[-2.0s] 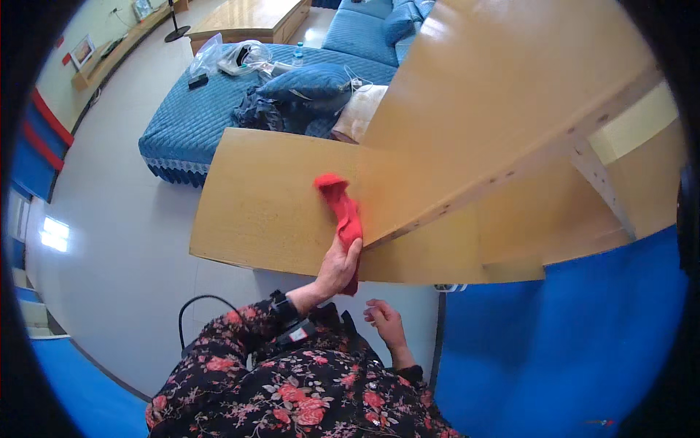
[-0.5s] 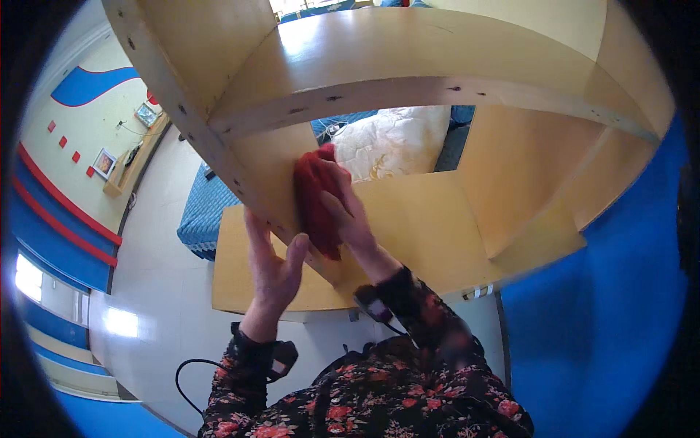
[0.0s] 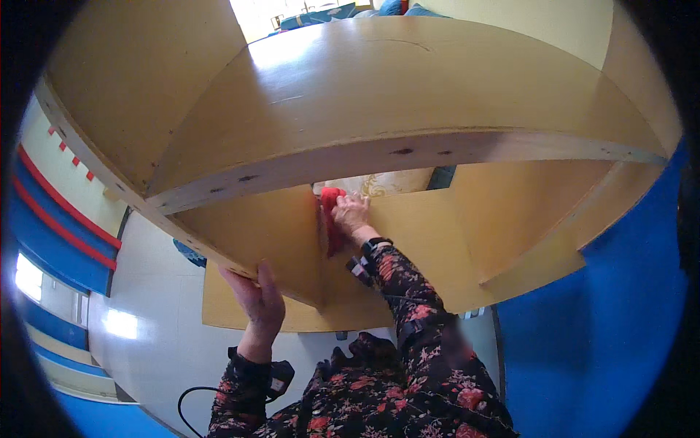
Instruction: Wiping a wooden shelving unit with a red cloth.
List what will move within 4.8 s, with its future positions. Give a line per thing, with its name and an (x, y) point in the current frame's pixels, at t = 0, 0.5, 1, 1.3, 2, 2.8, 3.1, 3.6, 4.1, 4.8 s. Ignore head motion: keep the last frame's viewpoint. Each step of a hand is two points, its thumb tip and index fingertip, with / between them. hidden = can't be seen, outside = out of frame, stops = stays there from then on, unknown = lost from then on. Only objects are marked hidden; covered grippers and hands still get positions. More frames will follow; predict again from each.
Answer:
red cloth: (331, 217) (402, 210) (330, 268) (341, 272) (294, 264) (233, 204) (312, 279) (432, 241) (459, 281) (287, 111)
left hand: (259, 264)/(233, 248) (256, 262)/(227, 246) (261, 259)/(229, 242) (252, 262)/(230, 236) (245, 265)/(224, 238) (238, 259)/(234, 227) (257, 261)/(228, 229) (250, 245)/(224, 230) (272, 237)/(243, 214) (282, 242)/(252, 214)
right hand: (335, 208)/(340, 200) (399, 211)/(406, 196) (346, 296)/(335, 284) (345, 269)/(339, 253) (291, 254)/(291, 234) (240, 218)/(246, 173) (315, 272)/(317, 255) (432, 240)/(436, 227) (474, 270)/(471, 255) (275, 73)/(277, 52)

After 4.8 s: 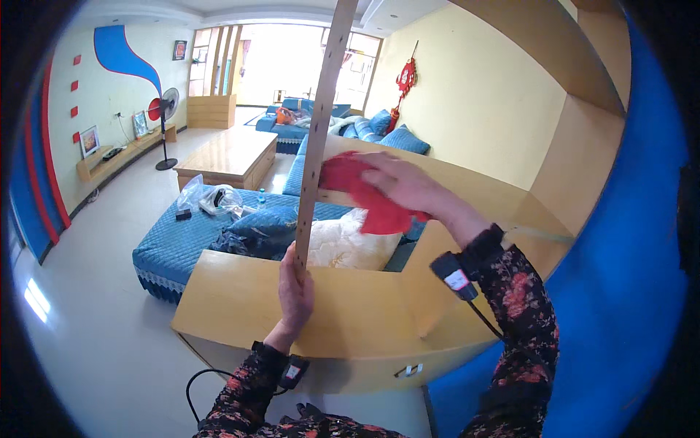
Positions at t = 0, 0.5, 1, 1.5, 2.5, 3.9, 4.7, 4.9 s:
red cloth: (364, 192) (499, 208) (370, 173) (481, 197) (458, 196) (367, 24) (347, 178) (468, 194)
left hand: (305, 274)/(294, 246) (311, 275)/(297, 251) (308, 283)/(297, 257) (299, 287)/(287, 263) (301, 287)/(287, 264) (307, 290)/(294, 261) (304, 287)/(290, 262) (299, 286)/(285, 263)
right hand: (374, 172)/(367, 158) (495, 201)/(495, 196) (352, 163)/(340, 151) (475, 190)/(476, 176) (446, 186)/(444, 174) (386, 6)/(369, 2) (378, 184)/(366, 158) (483, 199)/(477, 188)

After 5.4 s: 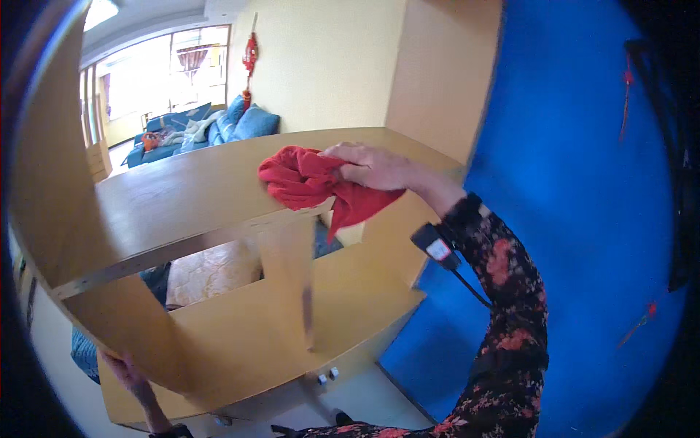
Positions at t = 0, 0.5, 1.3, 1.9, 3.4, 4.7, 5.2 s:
red cloth: (317, 183) (379, 147) (407, 150) stops
left hand: (121, 351)/(105, 338) (267, 412)/(265, 407) outside (313, 394)/(316, 384) (394, 386)/(403, 380) (404, 381)/(409, 370) (408, 199)/(405, 167)
right hand: (341, 172)/(325, 153) (391, 144)/(386, 131) (444, 402)/(441, 405) (473, 423)/(468, 426) outside (485, 431)/(479, 437) (485, 251)/(484, 235)

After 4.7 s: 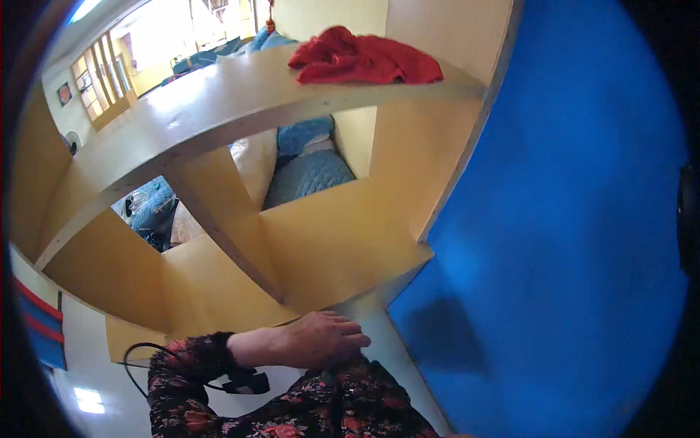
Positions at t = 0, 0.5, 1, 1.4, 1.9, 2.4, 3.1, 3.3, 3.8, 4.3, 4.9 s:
red cloth: (361, 59) (361, 59) (406, 48) (405, 57) (334, 78) (363, 228) (315, 228) (389, 216) (364, 181) (311, 206) (304, 201)
left hand: (351, 351)/(363, 340) (339, 123)/(343, 80) (132, 155)/(127, 126) (106, 169)/(104, 150) (307, 112)/(325, 66) (357, 230)/(358, 208) (260, 262)/(231, 234) (259, 265)/(233, 239) (259, 262)/(247, 258) (255, 212)/(244, 205) (276, 224)/(263, 216)
right hand: (445, 429)/(438, 434) (466, 215)/(464, 189) (407, 58)/(411, 61) (407, 57)/(403, 50) (429, 225)/(416, 211) (399, 267)/(385, 264) (311, 255)/(310, 237) (376, 233)/(383, 221) (351, 198)/(359, 186) (333, 234)/(323, 222) (296, 220)/(290, 214)

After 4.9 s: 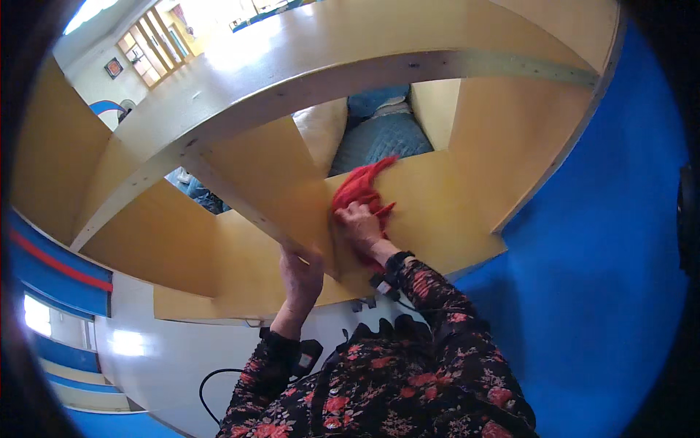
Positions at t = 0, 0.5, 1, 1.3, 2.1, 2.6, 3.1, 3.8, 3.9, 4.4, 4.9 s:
red cloth: (359, 198) (285, 168) (304, 195) (319, 205) (362, 181) (473, 232) (502, 158) (478, 203) (476, 202) (478, 170) (479, 128)
left hand: (316, 247)/(300, 235) (315, 252)/(297, 239) (329, 262)/(310, 239) (333, 273)/(313, 237) (325, 256)/(308, 242) (325, 257)/(308, 233) (326, 259)/(297, 223) (324, 262)/(306, 234) (323, 262)/(305, 235) (325, 277)/(307, 253) (262, 159)/(248, 153)
right hand: (348, 222)/(341, 213) (275, 117)/(269, 104) (304, 183)/(307, 148) (314, 203)/(316, 171) (354, 185)/(352, 168) (468, 222)/(468, 205) (497, 178)/(494, 163) (478, 215)/(476, 203) (470, 219)/(467, 208) (465, 115)/(466, 104) (471, 150)/(466, 132)

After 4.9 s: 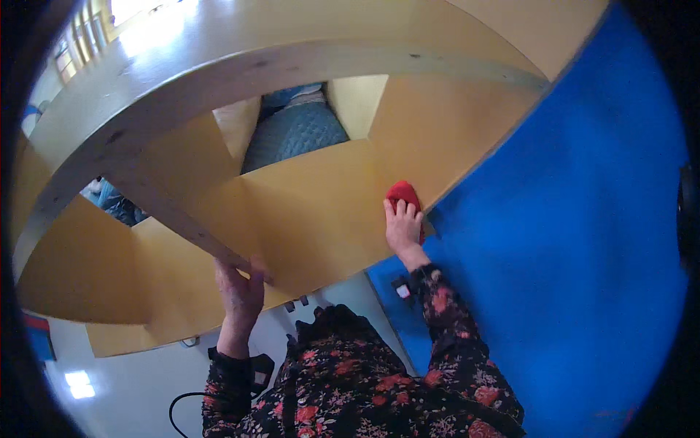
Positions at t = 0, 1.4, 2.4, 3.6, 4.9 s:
red cloth: (402, 200) (334, 233) (374, 234) (350, 184) (351, 188)
left hand: (255, 259)/(242, 254) (283, 273)/(259, 254) stops
right hand: (395, 217)/(392, 202) (317, 252)/(312, 235) (347, 241)/(354, 216) (317, 195)/(324, 174) (326, 199)/(331, 176)

